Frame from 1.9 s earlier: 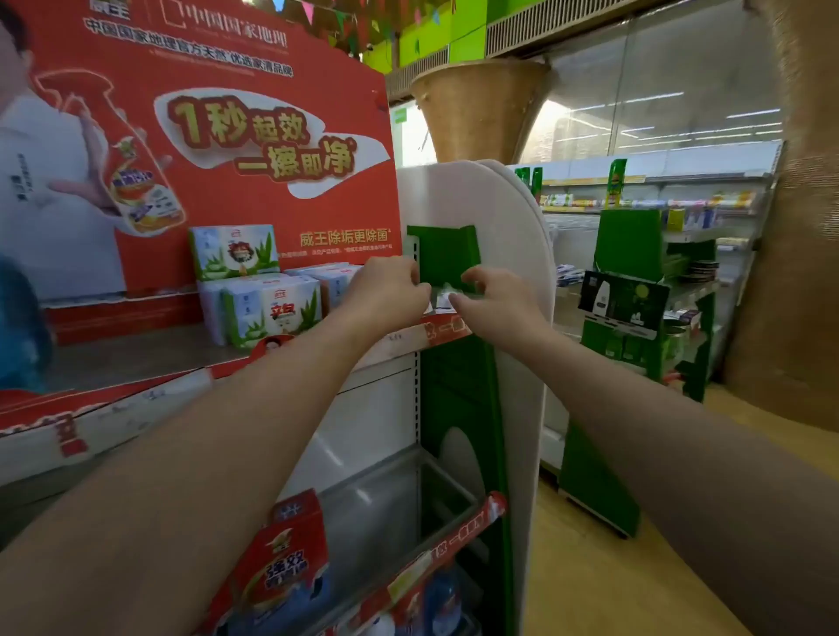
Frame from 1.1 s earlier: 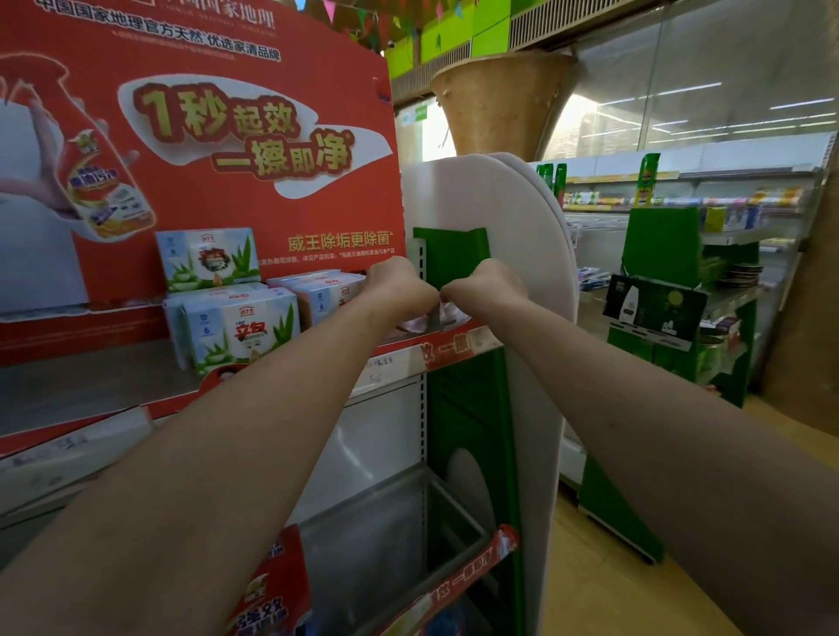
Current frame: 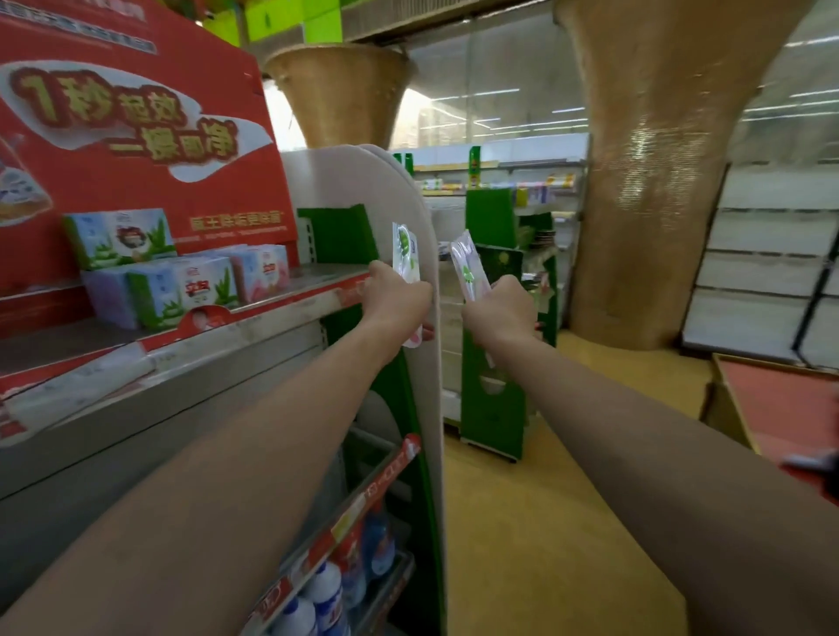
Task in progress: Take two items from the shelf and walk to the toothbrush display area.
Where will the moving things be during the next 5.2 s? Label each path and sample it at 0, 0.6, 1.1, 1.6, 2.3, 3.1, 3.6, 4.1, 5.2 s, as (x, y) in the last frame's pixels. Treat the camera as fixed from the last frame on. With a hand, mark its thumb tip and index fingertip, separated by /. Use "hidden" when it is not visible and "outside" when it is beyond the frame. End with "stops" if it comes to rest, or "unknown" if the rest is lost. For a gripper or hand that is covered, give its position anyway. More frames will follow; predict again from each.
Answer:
white and pink toothbrush pack with green label: (408, 282) (622, 289) (716, 277) (700, 264) (590, 233) (497, 226) (434, 232) (374, 233) (322, 228)
white toothbrush pack with blue logo and green patch: (476, 291) (682, 304) (777, 294) (751, 278) (620, 240) (516, 231) (452, 236) (394, 232) (336, 231)
left hand: (423, 291)/(398, 270) (630, 299)/(603, 280) (727, 287)/(708, 270) (707, 272)/(693, 260) (593, 238)/(583, 231) (503, 231)/(491, 225) (440, 236)/(423, 230) (380, 235)/(362, 231) (325, 231)/(317, 228)
right hand: (470, 306)/(485, 298) (667, 316)/(681, 312) (763, 301)/(780, 296) (740, 283)/(755, 281) (616, 243)/(622, 243) (516, 234)/(518, 233) (452, 239)/(454, 238) (393, 234)/(395, 233) (334, 233)/(337, 232)

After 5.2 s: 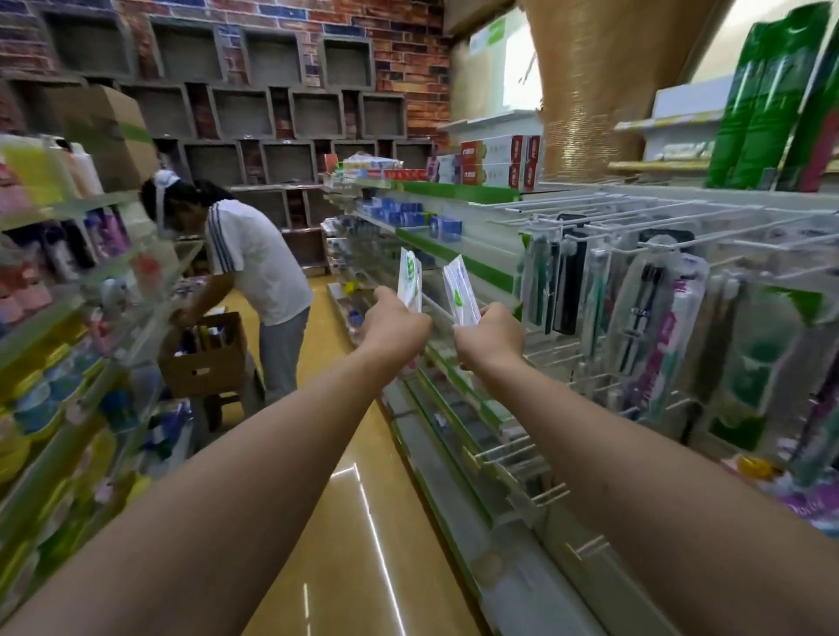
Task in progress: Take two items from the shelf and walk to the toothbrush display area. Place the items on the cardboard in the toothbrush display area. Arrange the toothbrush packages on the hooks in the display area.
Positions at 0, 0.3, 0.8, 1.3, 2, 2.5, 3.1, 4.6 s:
white and pink toothbrush pack with green label: (410, 306) (428, 288) (498, 300) (574, 330) outside outside outside outside
white toothbrush pack with blue logo and green patch: (467, 317) (478, 306) (550, 326) (633, 378) outside outside outside outside
left hand: (415, 321)/(395, 303) (424, 301)/(413, 288) (482, 310)/(477, 296) (549, 347)/(541, 323) outside/(827, 496) outside outside (543, 334)/(545, 316)
right hand: (453, 328)/(471, 323) (459, 312)/(473, 312) (512, 327)/(529, 326) (584, 385)/(611, 385) outside outside outside (556, 362)/(586, 361)

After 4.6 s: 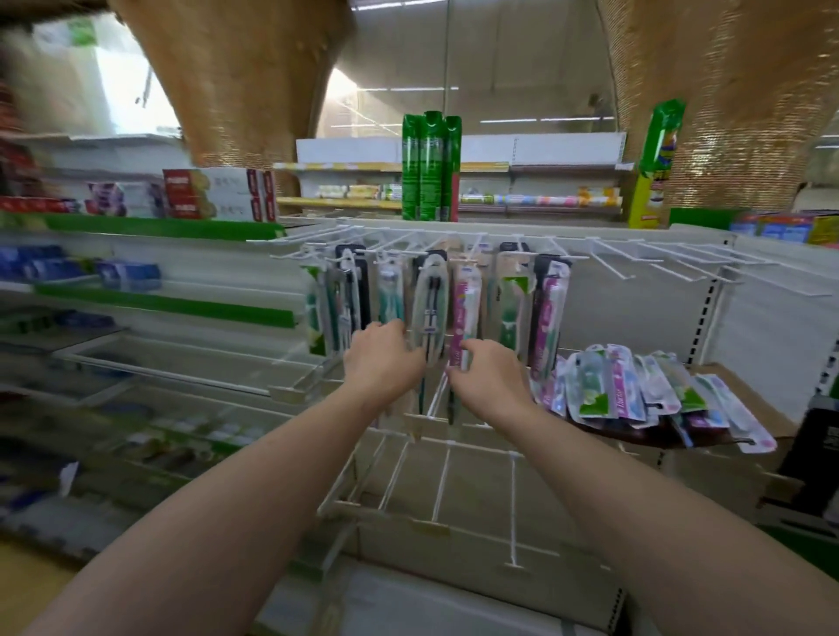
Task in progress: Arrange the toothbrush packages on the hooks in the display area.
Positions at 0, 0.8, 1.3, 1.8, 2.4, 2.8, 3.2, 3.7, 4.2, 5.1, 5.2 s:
clear oval pack of two black toothbrushes: (349, 296) (349, 296) (349, 296) (349, 296) (344, 299) (337, 309) (337, 318) (364, 321) (373, 316) (357, 289) (357, 289)
black pack of white toothbrushes: (354, 257) (354, 257) (354, 257) (354, 257) (354, 257) (354, 257) (354, 257) (354, 257) (354, 257) (353, 296) (354, 296)
left hand: (419, 346)/(401, 333) (322, 326)/(316, 320) (289, 309)/(282, 297) (299, 297)/(293, 290) (297, 292)/(292, 283) (306, 301)/(298, 293) (311, 296)/(303, 291) (329, 302)/(320, 293) (317, 304)/(310, 298) (318, 283)/(303, 272) (319, 284)/(304, 271)
right hand: (447, 363)/(457, 355) (344, 333)/(361, 320) (319, 318)/(336, 305) (317, 304)/(334, 302) (338, 287)/(368, 278) (343, 295)/(343, 297) (342, 299)/(341, 294) (382, 305)/(374, 299) (392, 301)/(392, 294) (341, 284)/(361, 276) (343, 282)/(359, 276)

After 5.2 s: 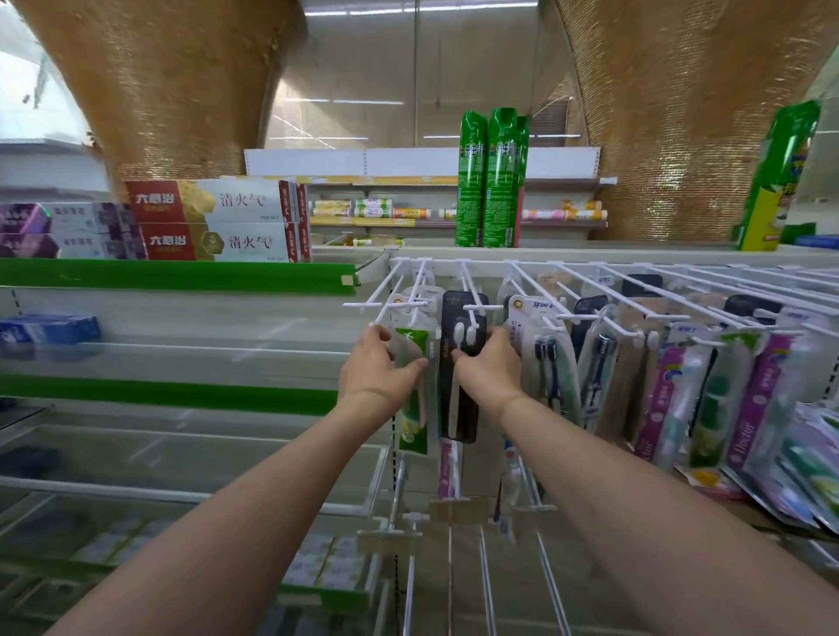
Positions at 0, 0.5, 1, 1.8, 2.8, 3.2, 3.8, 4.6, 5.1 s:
black pack of white toothbrushes: (461, 366) (466, 389) (477, 420) (549, 451) (539, 430) (547, 429) (600, 465) outside outside
clear green toothbrush pack: (413, 384) (414, 390) (411, 407) (470, 418) (466, 388) (462, 373) (485, 364) stops
left hand: (426, 357)/(391, 336) (426, 380)/(403, 362) (417, 398)/(409, 372) (477, 390)/(455, 360) (472, 359)/(458, 346) (461, 357)/(456, 365) (516, 417)/(490, 424) (722, 422)/(725, 409) (745, 385)/(724, 366)
right hand: (457, 350)/(479, 338) (472, 355)/(476, 350) (479, 377)/(481, 361) (551, 405)/(559, 384) (536, 390)/(541, 372) (543, 394)/(544, 372) (589, 415)/(590, 400) (811, 444)/(811, 431) (831, 431)/(837, 415)

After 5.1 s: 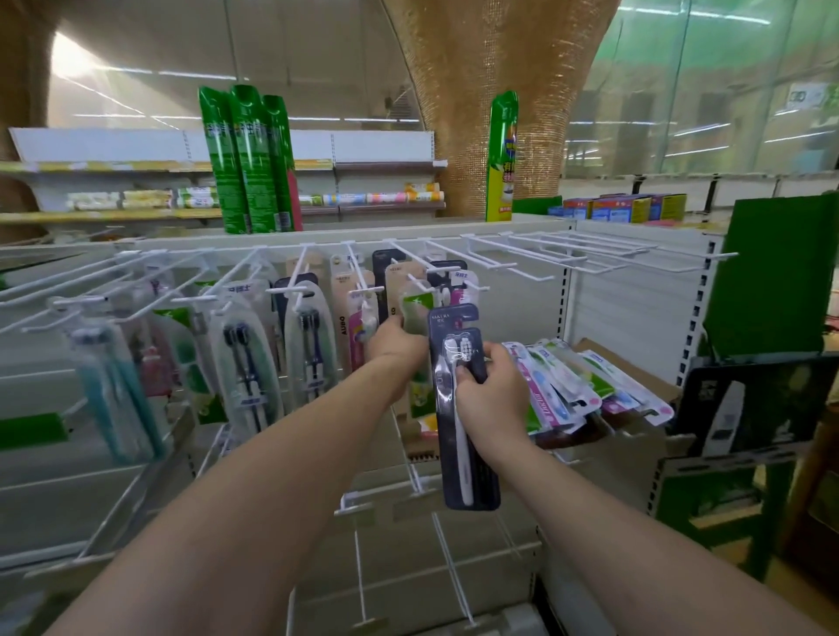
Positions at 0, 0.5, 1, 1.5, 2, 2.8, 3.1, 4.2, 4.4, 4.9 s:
black pack of white toothbrushes: (464, 407) (473, 411) (443, 413) (296, 443) (201, 448) (216, 435) (227, 432) (196, 446) (180, 452) (129, 464)
clear green toothbrush pack: (419, 351) (428, 380) (391, 405) (223, 425) (122, 429) (129, 422) (144, 404) (173, 379) stops
teal and white twin toothbrush pack: (115, 391) (115, 391) (115, 391) (115, 391) (115, 391) (115, 391) (115, 391) (94, 403) (75, 408) (31, 434)
left hand: (422, 339)/(416, 325) (437, 360)/(437, 343) (399, 368)/(406, 359) (227, 398)/(233, 384) (121, 404)/(135, 383) (133, 389)/(145, 376) (148, 369)/(156, 363) (82, 363)/(80, 356) (61, 379)/(57, 364) (11, 415)/(17, 393)
right hand: (461, 367)/(462, 354) (473, 369)/(474, 349) (442, 371)/(443, 346) (295, 392)/(290, 374) (196, 398)/(193, 380) (210, 391)/(211, 366) (218, 390)/(226, 362) (190, 401)/(189, 380) (173, 404)/(169, 386) (124, 409)/(109, 397)

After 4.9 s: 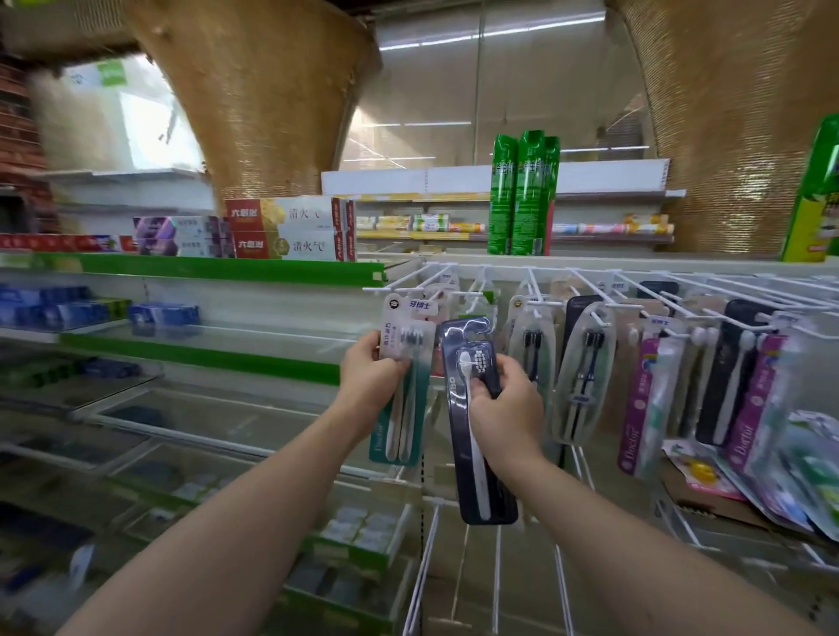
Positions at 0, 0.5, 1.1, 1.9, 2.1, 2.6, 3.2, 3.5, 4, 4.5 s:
black pack of white toothbrushes: (477, 420) (594, 440) (759, 480) (755, 476) (763, 478) (760, 481) (776, 492) (806, 489) (833, 495) outside
teal and white twin toothbrush pack: (402, 380) (505, 425) (640, 408) (639, 407) (641, 408) (661, 396) (672, 382) (649, 377) stops
left hand: (403, 363)/(409, 350) (513, 408)/(516, 386) (653, 386)/(652, 365) (652, 383)/(654, 364) (655, 378)/(653, 366) (666, 368)/(643, 360) (686, 382)/(691, 384) (716, 380)/(716, 361) (719, 368)/(656, 335) (732, 371)/(676, 342)
right hand: (476, 377)/(473, 366) (592, 398)/(590, 380) (762, 434)/(762, 412) (758, 431)/(764, 405) (765, 432)/(769, 408) (763, 439)/(763, 419) (775, 449)/(777, 431) (803, 445)/(806, 429) (829, 452)/outside outside

